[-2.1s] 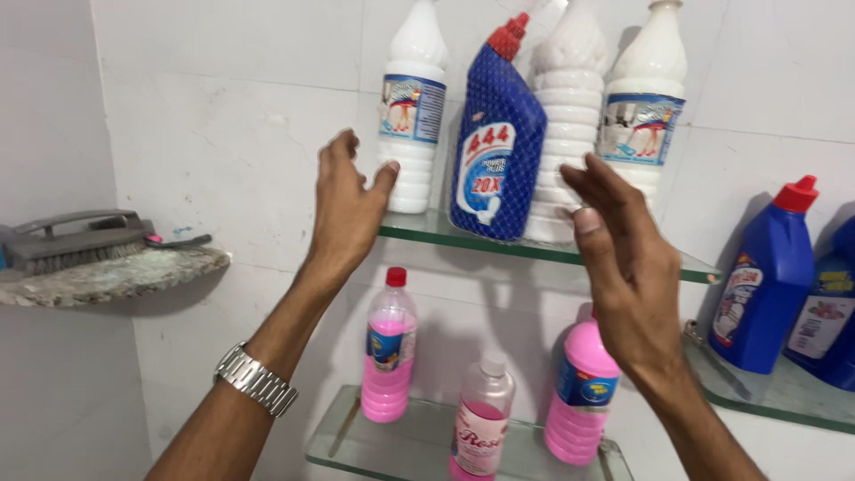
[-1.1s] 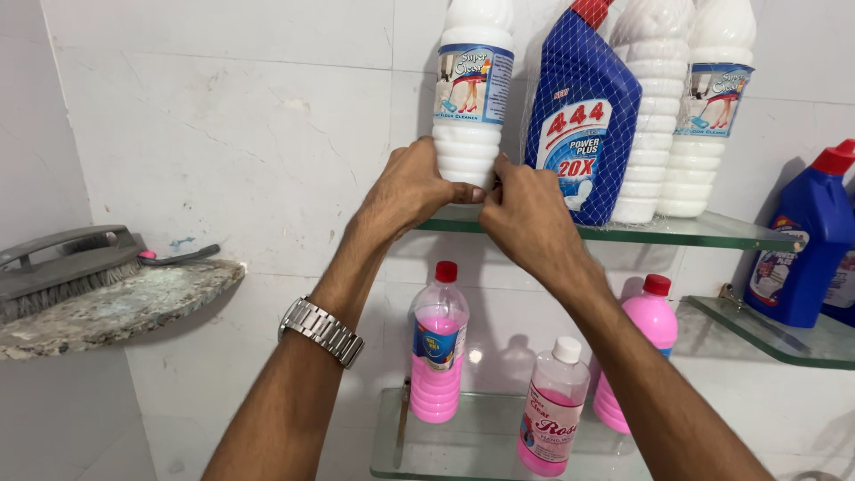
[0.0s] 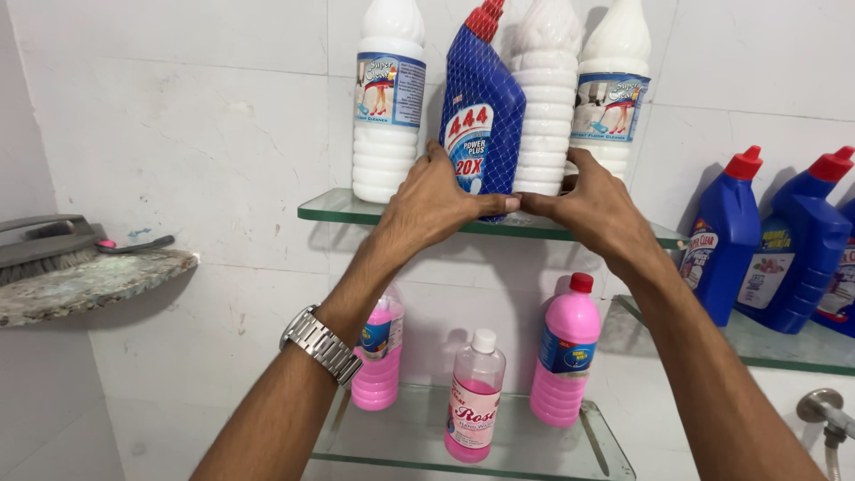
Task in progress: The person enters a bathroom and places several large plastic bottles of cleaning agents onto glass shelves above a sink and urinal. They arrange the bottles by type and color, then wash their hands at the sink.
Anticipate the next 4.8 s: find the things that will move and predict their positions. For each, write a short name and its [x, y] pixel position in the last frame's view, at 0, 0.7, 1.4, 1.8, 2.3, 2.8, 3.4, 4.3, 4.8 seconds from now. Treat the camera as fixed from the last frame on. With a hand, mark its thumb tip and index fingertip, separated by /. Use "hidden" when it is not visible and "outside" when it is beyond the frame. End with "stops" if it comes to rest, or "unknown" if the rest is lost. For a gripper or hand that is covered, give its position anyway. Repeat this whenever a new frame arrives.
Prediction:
off-white floor cleaner bottle with blue label: [611, 107] [611, 107] [610, 106] [642, 104] [632, 109] [626, 108] [633, 111] stops
left hand: [516, 209]/[432, 153] [490, 178]/[423, 135] [410, 191]/[356, 150] [406, 191]/[358, 150] [407, 189]/[357, 151] [395, 195]/[351, 155] [409, 193]/[332, 145] [506, 212]/[448, 169] [509, 209]/[427, 149]
right hand: [520, 206]/[559, 162] [577, 172]/[617, 141] [569, 212]/[627, 163] [605, 222]/[642, 181] [595, 217]/[636, 176] [594, 217]/[644, 166] [597, 214]/[667, 175] [515, 209]/[567, 142] [516, 199]/[585, 142]

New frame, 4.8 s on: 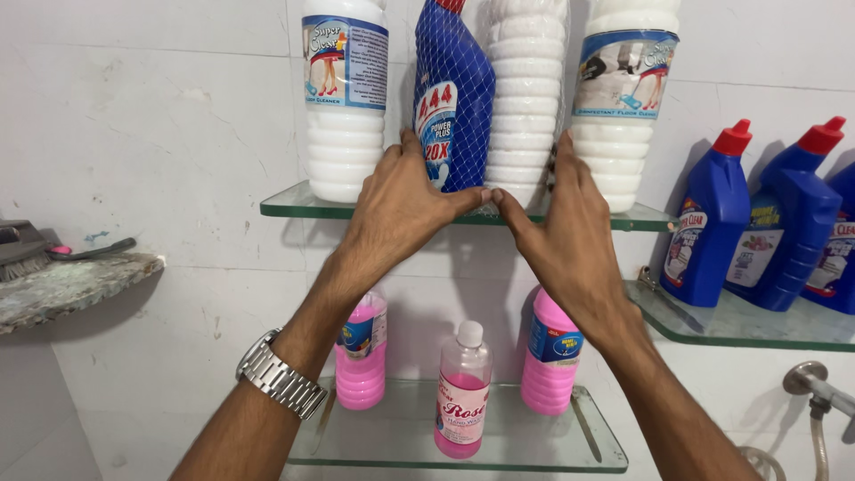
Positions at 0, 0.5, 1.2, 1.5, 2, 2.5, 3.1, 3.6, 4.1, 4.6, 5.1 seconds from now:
white floor cleaner bottle with blue label: [345, 77] [345, 77] [328, 75] [322, 74] [327, 71] [344, 71] [356, 79] [349, 87] [351, 84] [349, 80] [349, 77]
off-white floor cleaner bottle with blue label: [623, 83] [621, 94] [586, 92] [585, 95] [585, 91] [597, 85] [596, 85] [620, 94] [625, 93] [602, 87] [622, 83]
left hand: [488, 200]/[396, 134] [372, 183]/[306, 116] [358, 193]/[315, 177] [351, 207]/[305, 191] [357, 206]/[306, 184] [370, 197]/[330, 184] [378, 198]/[341, 179] [374, 191]/[339, 183] [372, 192]/[336, 181] [371, 189]/[335, 172] [367, 185]/[334, 169]
right hand: [495, 188]/[570, 122] [591, 221]/[632, 216] [552, 206]/[592, 207] [551, 208]/[591, 206] [550, 198]/[595, 195] [565, 187]/[617, 136] [550, 193]/[596, 167] [588, 214]/[631, 176] [597, 213]/[634, 177] [573, 201]/[612, 178] [595, 203]/[628, 172]

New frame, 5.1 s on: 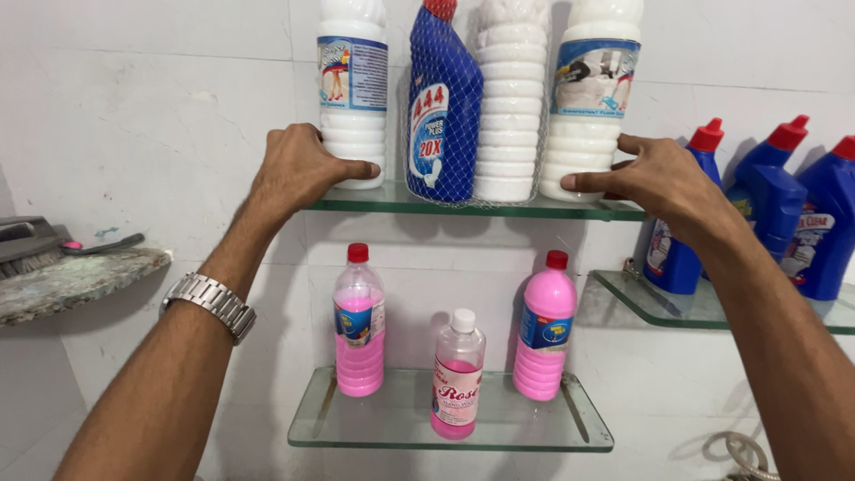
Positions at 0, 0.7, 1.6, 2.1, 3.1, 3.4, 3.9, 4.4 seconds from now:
white floor cleaner bottle with blue label: [353, 81] [367, 85] [361, 85] [361, 85] [365, 88] [363, 88] [362, 125] hidden
net bag of blue and white cleaner bottles: [476, 102] [476, 102] [475, 103] [468, 98] [475, 120] stops
off-white floor cleaner bottle with blue label: [593, 86] [576, 87] [574, 86] [574, 86] [580, 89] [578, 90] [559, 126] [559, 126]
left hand: [369, 177]/[339, 164] [381, 182]/[347, 174] [472, 197]/[397, 146] [472, 203]/[378, 134] [388, 185]/[323, 132] [381, 183]/[348, 172] [344, 226]/[305, 169] [431, 441]/[419, 403]
right hand: [572, 191]/[603, 165] [549, 190]/[579, 173] [485, 200]/[531, 154] [490, 200]/[528, 150] [547, 198]/[584, 158] [545, 197]/[573, 171] [609, 258]/[632, 220] [447, 454]/[475, 400]

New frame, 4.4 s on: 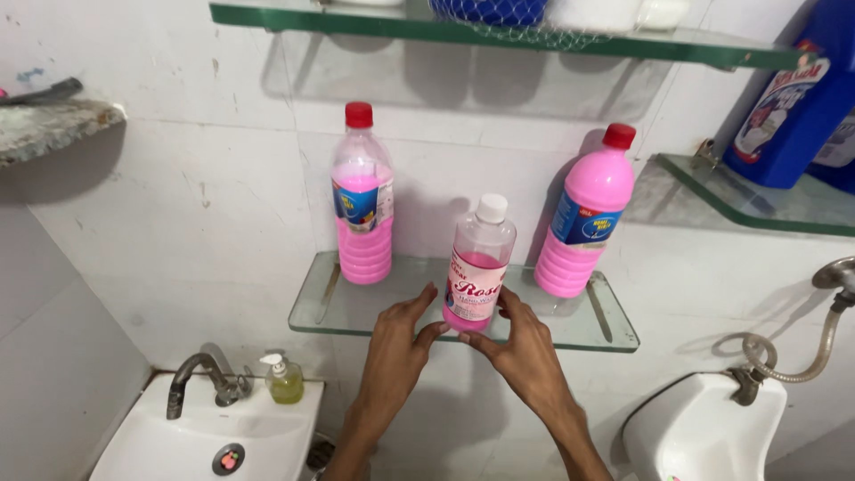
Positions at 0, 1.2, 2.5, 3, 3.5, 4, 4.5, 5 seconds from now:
partly full pink cleaner bottle with red cap: [362, 203] [362, 203] [357, 203] [355, 223] stops
small Rose bottle with white cap: [477, 270] [468, 224] stops
full pink cleaner bottle with red cap: [584, 219] [584, 219] [584, 219] [584, 219] [584, 219] [584, 219] [577, 210] [598, 241]
left hand: [443, 324]/[431, 285] [447, 269]/[440, 253] [305, 283]/[308, 266] [332, 299]/[327, 274] [346, 305]/[325, 274] [346, 332]/[326, 311] [547, 286]/[528, 245] [579, 319]/[561, 281]
right hand: [461, 339]/[495, 285] [464, 281]/[484, 260] [347, 282]/[376, 247] [349, 313]/[380, 261] [354, 314]/[380, 265] [403, 330]/[425, 287] [557, 285]/[582, 255] [582, 324]/[601, 283]

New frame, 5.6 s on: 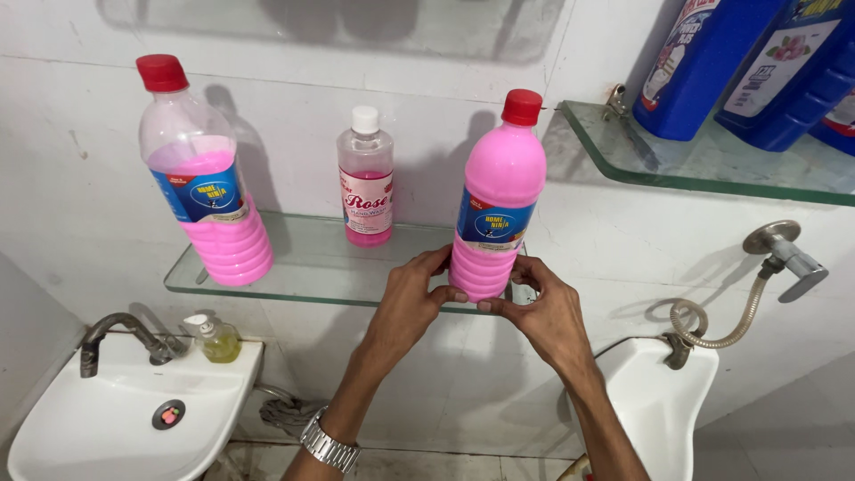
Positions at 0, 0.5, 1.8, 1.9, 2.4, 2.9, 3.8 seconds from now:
yellow-green soap pump bottle: [218, 341] [218, 341] [218, 341] [218, 341] [218, 341] [218, 341] [219, 359]
left hand: [468, 294]/[459, 245] [352, 260]/[356, 240] [344, 246]/[339, 201] [346, 245]/[338, 203] [329, 317]/[336, 272] [203, 387]/[205, 352] [209, 399]/[204, 357]
right hand: [479, 307]/[511, 265] [451, 316]/[458, 298] [354, 250]/[387, 212] [354, 248]/[389, 212] [367, 320]/[374, 279] [274, 398]/[264, 362] [219, 392]/[243, 354]

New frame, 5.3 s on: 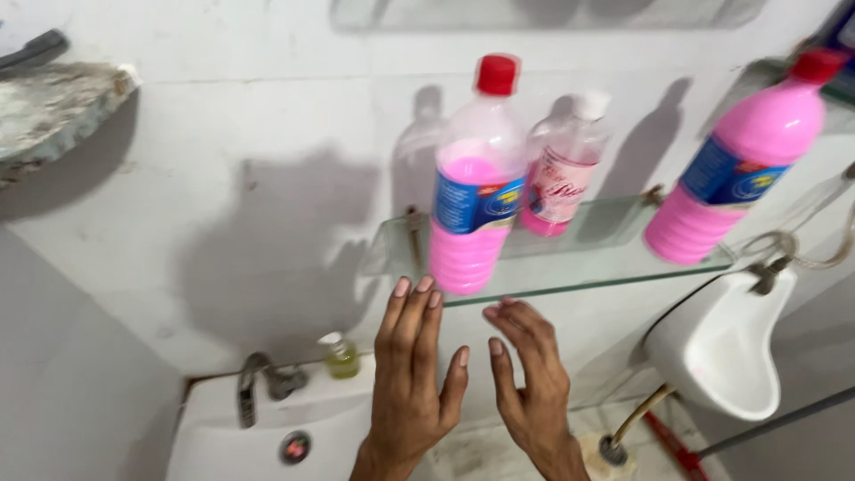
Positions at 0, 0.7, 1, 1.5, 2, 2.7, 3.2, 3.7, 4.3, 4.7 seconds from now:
left hand: [463, 347]/[432, 295] [669, 299]/[636, 246] [694, 286]/[666, 239] outside outside outside outside outside outside outside
right hand: [494, 341]/[490, 311] [689, 311]/[691, 272] [750, 303]/[736, 286] outside outside outside outside outside outside outside

